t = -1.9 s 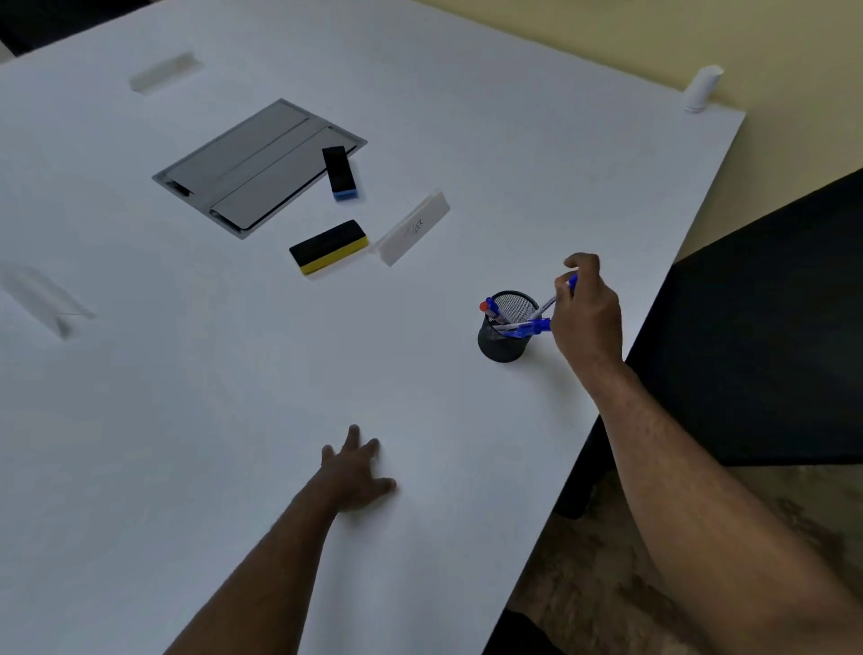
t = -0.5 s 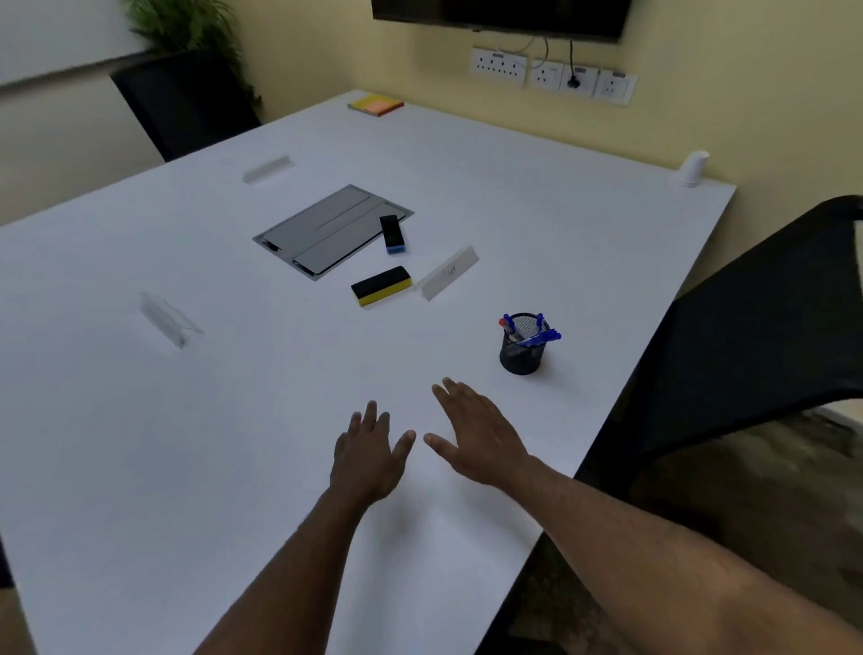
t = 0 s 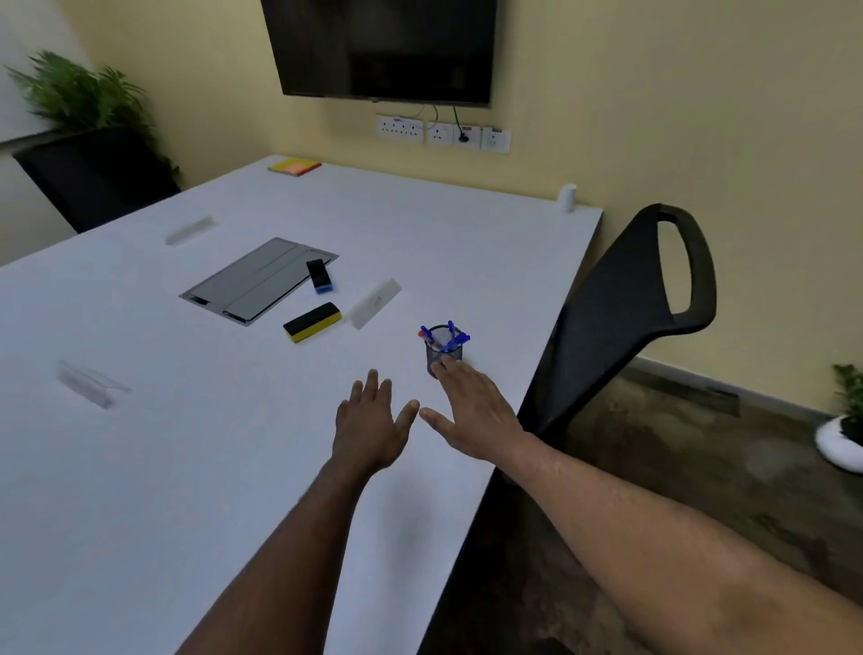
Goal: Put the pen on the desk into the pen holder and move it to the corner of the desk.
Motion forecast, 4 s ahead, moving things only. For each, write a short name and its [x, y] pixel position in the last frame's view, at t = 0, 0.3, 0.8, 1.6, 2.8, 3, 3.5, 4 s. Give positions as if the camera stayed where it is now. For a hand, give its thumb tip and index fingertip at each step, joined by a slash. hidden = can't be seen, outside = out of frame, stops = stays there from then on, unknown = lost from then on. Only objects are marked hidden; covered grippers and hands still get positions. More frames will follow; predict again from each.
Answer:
white pen with blue cap: [452, 334] [452, 334] [452, 334] [440, 325] [827, 88] outside outside outside
black mesh pen holder: [444, 350] [444, 350] [444, 350] [439, 344] [778, 170] [858, 193] outside [857, 221]
left hand: [411, 400]/[383, 377] [433, 401]/[403, 376] [435, 437]/[409, 408] [431, 461]/[413, 420] [742, 317]/[724, 280] [784, 303]/[756, 254] outside outside
right hand: [425, 406]/[438, 360] [451, 399]/[468, 354] [451, 384]/[469, 355] [429, 350]/[446, 325] [782, 138]/[801, 142] outside outside [856, 226]/outside

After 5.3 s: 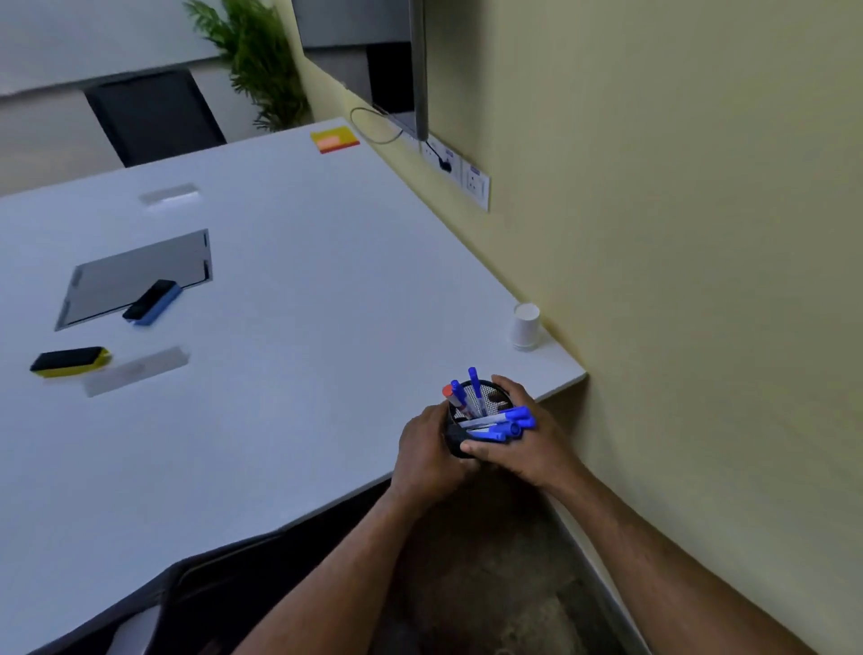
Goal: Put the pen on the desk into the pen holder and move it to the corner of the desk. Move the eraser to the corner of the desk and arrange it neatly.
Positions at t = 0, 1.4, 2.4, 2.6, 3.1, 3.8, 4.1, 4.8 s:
white pen with blue cap: [477, 392] [445, 209] stops
black mesh pen holder: [477, 419] [449, 231] stops
yellow and black whiteboard eraser: [71, 362] [71, 362] [71, 362] [71, 362] [71, 362] [71, 362] [71, 362] [107, 329]
blue and black whiteboard eraser: [152, 303] [152, 303] [152, 303] [152, 303] [152, 303] [152, 303] [152, 303] [180, 286]
left hand: [488, 460]/[470, 416] [386, 353]/[370, 310] [386, 353]/[368, 312] [371, 330]/[349, 319] [280, 350]/[260, 349] [143, 356]/[123, 339] [97, 360]/[89, 333] [111, 331]/[103, 313]
right hand: [464, 451]/[491, 378] [433, 226]/[459, 208] [436, 247]/[469, 234] [405, 278]/[425, 268] [307, 338]/[309, 321] [225, 321]/[215, 306] [186, 308]/[167, 291] [193, 290]/[186, 276]

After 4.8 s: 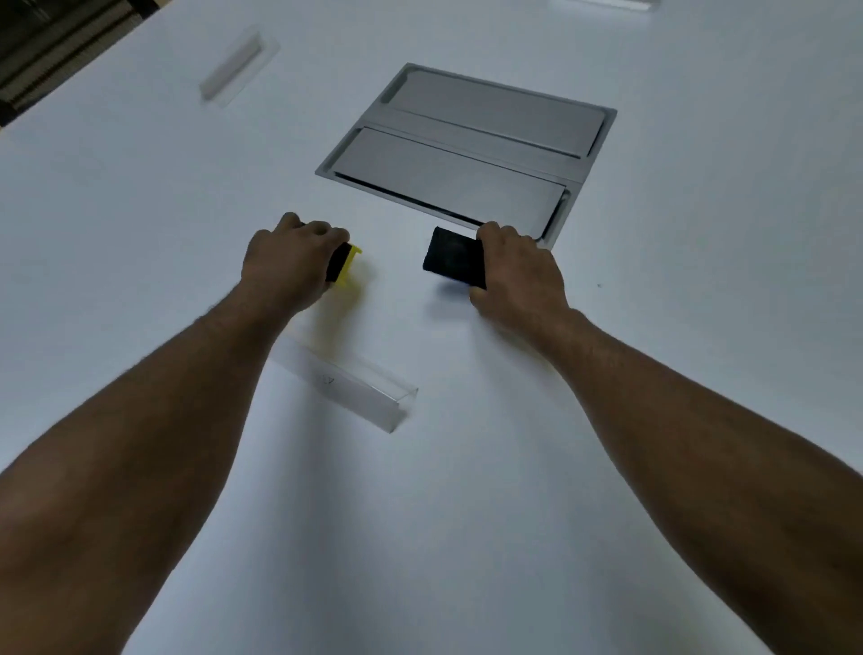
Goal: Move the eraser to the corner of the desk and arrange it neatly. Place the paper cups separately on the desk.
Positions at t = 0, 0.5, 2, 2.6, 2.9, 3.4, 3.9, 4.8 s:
yellow and black whiteboard eraser: [330, 259] [622, 441] outside outside outside stops
blue and black whiteboard eraser: [472, 261] [835, 622] outside outside outside stops
left hand: [331, 272]/[340, 230] [649, 437]/[593, 375] outside outside outside outside outside outside
right hand: [484, 288]/[495, 249] [780, 598]/[818, 579] outside outside outside outside outside unknown

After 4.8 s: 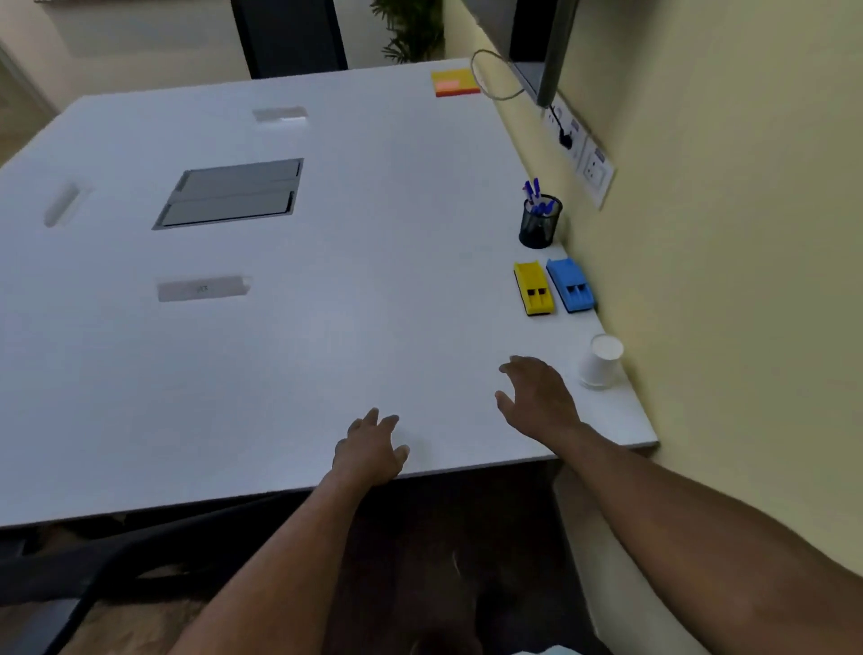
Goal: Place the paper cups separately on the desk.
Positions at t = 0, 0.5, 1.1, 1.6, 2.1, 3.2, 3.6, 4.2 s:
white paper cup: hidden hidden [518, 306] [385, 308] [325, 360] [271, 242] [270, 246] [256, 236]
white paper cup: hidden hidden [523, 316] [391, 319] [338, 365] [229, 338] [228, 358] [208, 352]
white paper cup: [601, 361] [585, 350] [540, 328] [398, 350] [339, 384] [236, 358] [238, 378] [218, 372]
left hand: [399, 445]/[387, 410] [445, 439]/[439, 401] [463, 392]/[435, 370] [414, 329]/[395, 332] [358, 391]/[310, 346] [255, 344]/[205, 337] [254, 359]/[207, 361] [231, 349]/[179, 355]
right hand: [494, 389]/[500, 363] [571, 363]/[592, 328] [547, 320]/[562, 322] [408, 351]/[415, 353] [353, 349]/[347, 358] [300, 254]/[301, 258] [294, 253]/[294, 263] [218, 308]/[225, 317]

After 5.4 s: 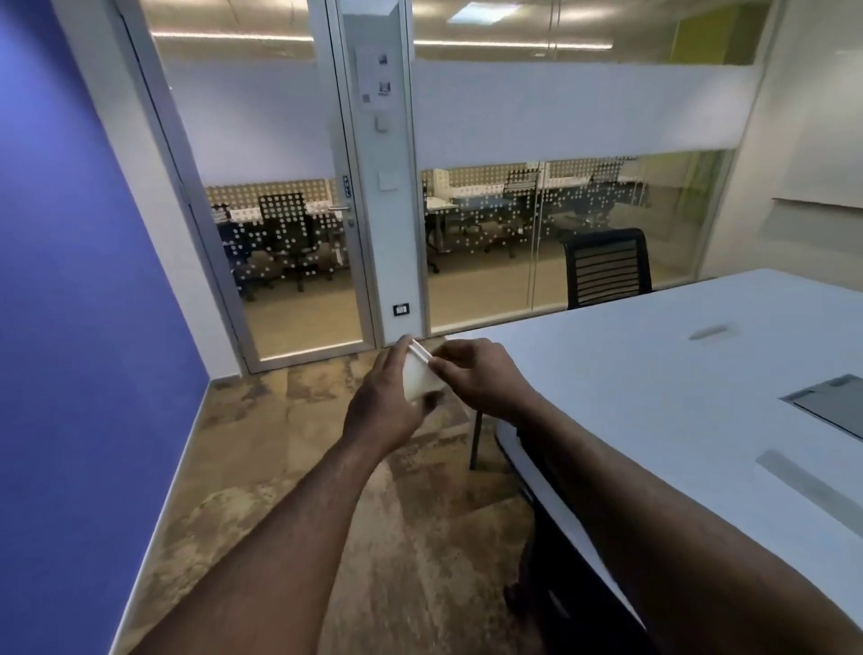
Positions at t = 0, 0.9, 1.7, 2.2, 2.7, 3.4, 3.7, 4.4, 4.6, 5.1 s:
white paper cup: [422, 352] [301, 365] [361, 302] [426, 277] [493, 273] [579, 285] [647, 304] [687, 336] stops
white paper cup: [419, 374] [293, 373] [351, 301] [416, 274] [483, 267] [566, 281] [613, 296] [627, 314] [626, 309] [645, 230]
left hand: [434, 394]/[401, 334] [308, 380]/[290, 357] [356, 308]/[357, 294] [420, 280]/[426, 269] [481, 271]/[494, 265] [562, 280]/[583, 277] [608, 296]/[617, 298] [622, 315]/[634, 313] [620, 309]/[632, 310] [643, 236]/[653, 234]
right hand: [426, 360]/[420, 363] [308, 359]/[306, 365] [360, 295]/[360, 299] [425, 270]/[423, 275] [486, 265]/[485, 268] [576, 276]/[576, 278] [636, 296]/[636, 299] [671, 329]/[683, 331] [652, 304]/[657, 310] [644, 222]/[641, 227]

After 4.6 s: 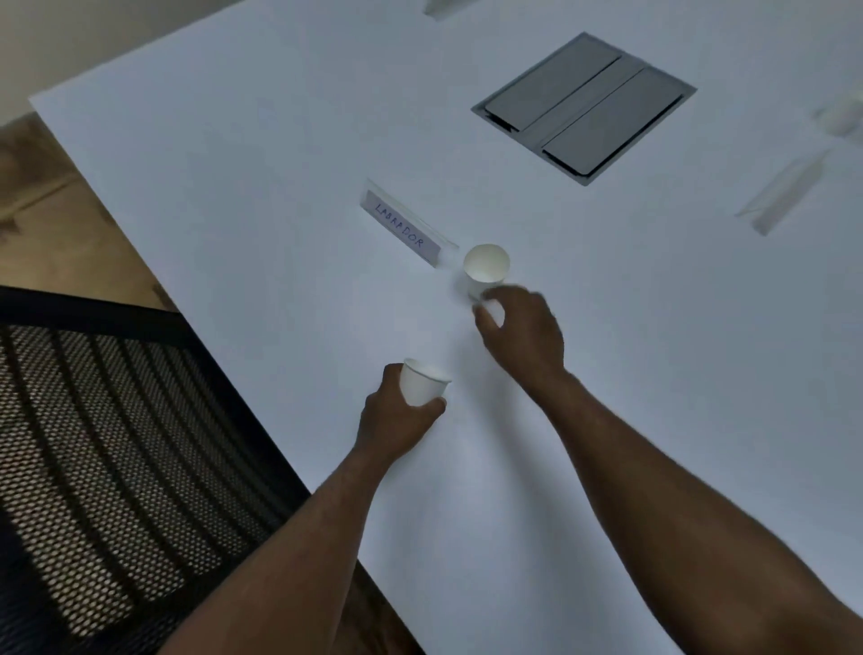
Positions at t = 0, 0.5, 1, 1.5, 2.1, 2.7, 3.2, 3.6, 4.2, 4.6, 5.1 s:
white paper cup: [422, 385] [268, 248] hidden outside outside outside outside outside outside outside outside
left hand: [444, 398]/[410, 368] [319, 267]/[262, 224] unknown
right hand: [474, 315]/[479, 308] [241, 226]/[255, 257] unknown

